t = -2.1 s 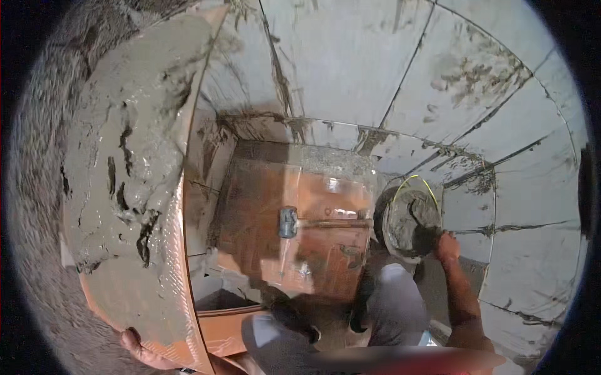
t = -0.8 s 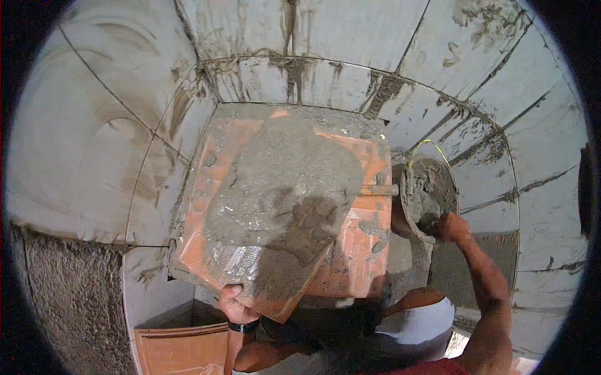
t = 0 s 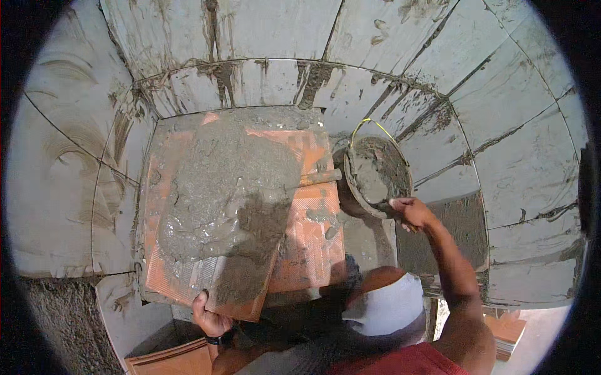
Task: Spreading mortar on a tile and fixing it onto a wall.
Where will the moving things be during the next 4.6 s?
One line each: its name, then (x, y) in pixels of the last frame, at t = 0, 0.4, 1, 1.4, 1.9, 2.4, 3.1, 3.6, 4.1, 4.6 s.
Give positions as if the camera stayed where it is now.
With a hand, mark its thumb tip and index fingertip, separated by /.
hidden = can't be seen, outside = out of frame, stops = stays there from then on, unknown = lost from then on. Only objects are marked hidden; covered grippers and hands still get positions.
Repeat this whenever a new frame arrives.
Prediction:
rectangular ceramic tile with mortar-coated back: (228, 211) (224, 217) (204, 231) (203, 236) (209, 227) (211, 228) (219, 218) (218, 220) (214, 224) (215, 225)
trowel with wooden handle: (379, 192) (384, 164) (238, 223) (233, 228) (234, 232) (244, 247) (254, 259) (268, 159) (242, 249) (241, 262)
left hand: (198, 296)/(211, 276) (171, 299)/(180, 269) (170, 303)/(175, 275) (168, 298)/(174, 272) (175, 295)/(170, 268) (172, 305)/(175, 272) (178, 296)/(182, 270) (175, 300)/(180, 270) stops
right hand: (390, 205)/(391, 216) (412, 206)/(411, 197) (298, 222)/(276, 205) (302, 231)/(276, 216) (313, 232)/(279, 216) (300, 262)/(286, 232) (296, 275)/(295, 255) (303, 176)/(303, 163) (276, 243)/(285, 259) (286, 276)/(283, 256)

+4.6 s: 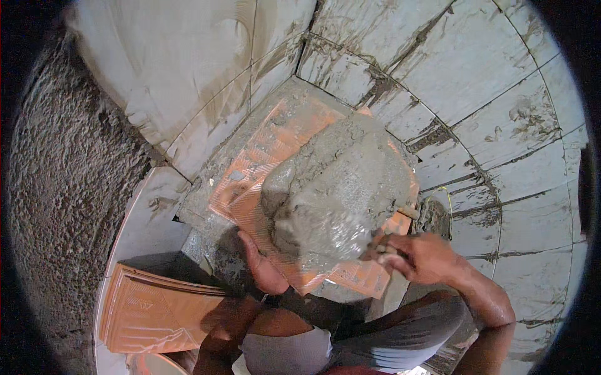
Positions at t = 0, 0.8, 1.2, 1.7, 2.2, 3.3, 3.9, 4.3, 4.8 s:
trowel with wooden handle: (346, 238) (344, 206) (349, 223) (359, 214) (364, 205) (384, 190) (406, 188) (409, 187) (433, 210)
left hand: (239, 236)/(258, 212) (241, 235)/(263, 208) (241, 235)/(267, 209) (236, 235)/(260, 212) (241, 232)/(266, 208) (236, 233)/(254, 213) (234, 235)/(256, 213) (239, 232)/(258, 218) (234, 235)/(247, 221)
right hand: (385, 265)/(381, 251) (381, 219)/(381, 227) (397, 238)/(396, 217) (406, 241)/(403, 217) (396, 220)/(388, 236) (421, 235)/(423, 212) (405, 235)/(409, 225) (417, 202)/(409, 215) (442, 232)/(444, 241)

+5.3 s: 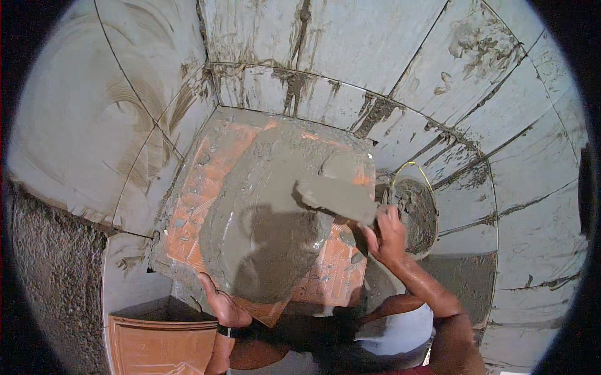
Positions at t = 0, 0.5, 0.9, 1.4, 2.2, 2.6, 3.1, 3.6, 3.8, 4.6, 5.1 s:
trowel with wooden handle: (347, 202) (382, 219) (384, 195) (329, 273) (337, 197) (347, 244) (313, 134) (267, 148) (240, 197) (283, 147) (264, 204)
left hand: (199, 273)/(222, 256) (198, 276)/(221, 256) (202, 274)/(222, 254) (203, 275)/(225, 255) (199, 278)/(220, 257) (198, 275)/(223, 253) (201, 282)/(219, 258) (235, 273)/(230, 267) (230, 270)/(228, 263) (244, 275)/(223, 267) (211, 280)/(217, 263)
right hand: (367, 229)/(373, 210) (395, 248)/(400, 230) (393, 230)/(387, 234) (366, 287)/(369, 275) (358, 209)/(351, 228) (376, 259)/(383, 260) (347, 134)/(365, 149) (287, 139)/(307, 147) (260, 179)/(284, 181) (317, 153)/(322, 151) (301, 206)/(320, 199)

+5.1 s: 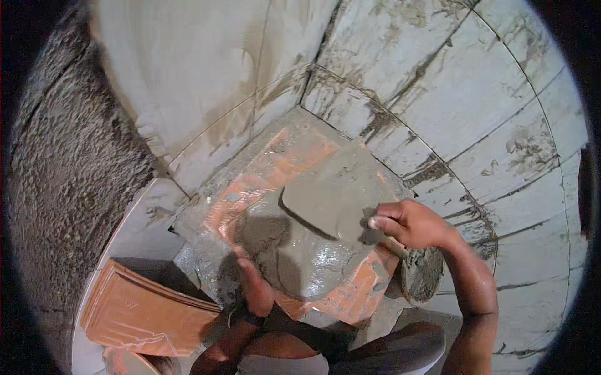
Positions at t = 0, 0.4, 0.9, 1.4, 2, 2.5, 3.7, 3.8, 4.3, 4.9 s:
rectangular ceramic tile with mortar-coated back: (321, 225) (321, 223) (319, 222) (309, 221) (315, 221) (320, 220) (321, 227) stops
trowel with wooden handle: (336, 212) (382, 183) (422, 190) (438, 269) (406, 270) (447, 254) (389, 222) (371, 234) (372, 232) (306, 270)
left hand: (240, 264)/(244, 248) (231, 254)/(252, 239) (228, 252)/(249, 240) (215, 250)/(214, 237) unknown
right hand: (373, 225)/(383, 226) (408, 192)/(418, 203) (436, 202)/(441, 213) (438, 295)/(446, 291) (404, 287)/(406, 290) (435, 290)/(438, 283) (404, 251)/(406, 252) (401, 263)/(405, 267) (389, 249)/(384, 261) (340, 281)/(355, 276)

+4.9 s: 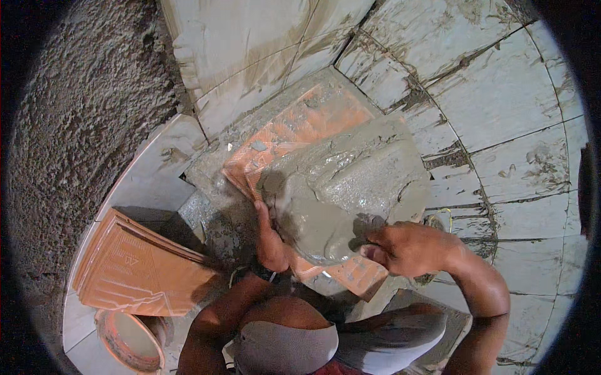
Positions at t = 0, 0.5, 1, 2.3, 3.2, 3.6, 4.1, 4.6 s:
rectangular ceramic tile with mortar-coated back: (346, 192) (344, 191) (345, 197) (343, 197) (344, 193) (344, 191) (338, 193) (444, 189)
trowel with wooden handle: (331, 234) (341, 267) (341, 253) (351, 260) (428, 195) (453, 253) (468, 251) (486, 249)
left hand: (258, 203)/(288, 191) (255, 203)/(273, 191) (258, 201)/(282, 192) (250, 203)/(269, 191) (248, 204)/(277, 191) (239, 201)/(268, 196) (237, 200)/(244, 212) (243, 119)/(262, 147)
right hand: (366, 250)/(378, 247) (383, 295)/(382, 285) (383, 255)/(392, 259) (379, 295)/(381, 272) (420, 235)/(426, 232) (445, 274)/(449, 276) (396, 122)/(393, 132) (471, 113)/(464, 124)

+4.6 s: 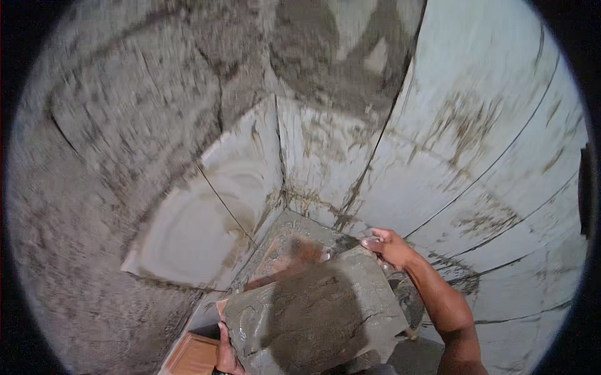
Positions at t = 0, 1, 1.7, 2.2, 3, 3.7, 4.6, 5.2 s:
rectangular ceramic tile with mortar-coated back: (315, 317) (332, 250) (286, 198) (278, 181) (269, 165) (272, 160) (278, 139) (348, 23)
left hand: (222, 325)/(238, 314) (238, 196)/(272, 203) (274, 174)/(308, 188) (273, 158)/(307, 173) (310, 132)/(344, 156) (315, 116)/(348, 144) (295, 98)/(333, 126) (306, 72)/(311, 107)
right hand: (361, 241)/(362, 248) (490, 328)/(472, 318) outside/(397, 350) (366, 365)/(375, 354) (341, 338)/(332, 271) (388, 325)/(360, 249) (468, 202)/(458, 117) outside

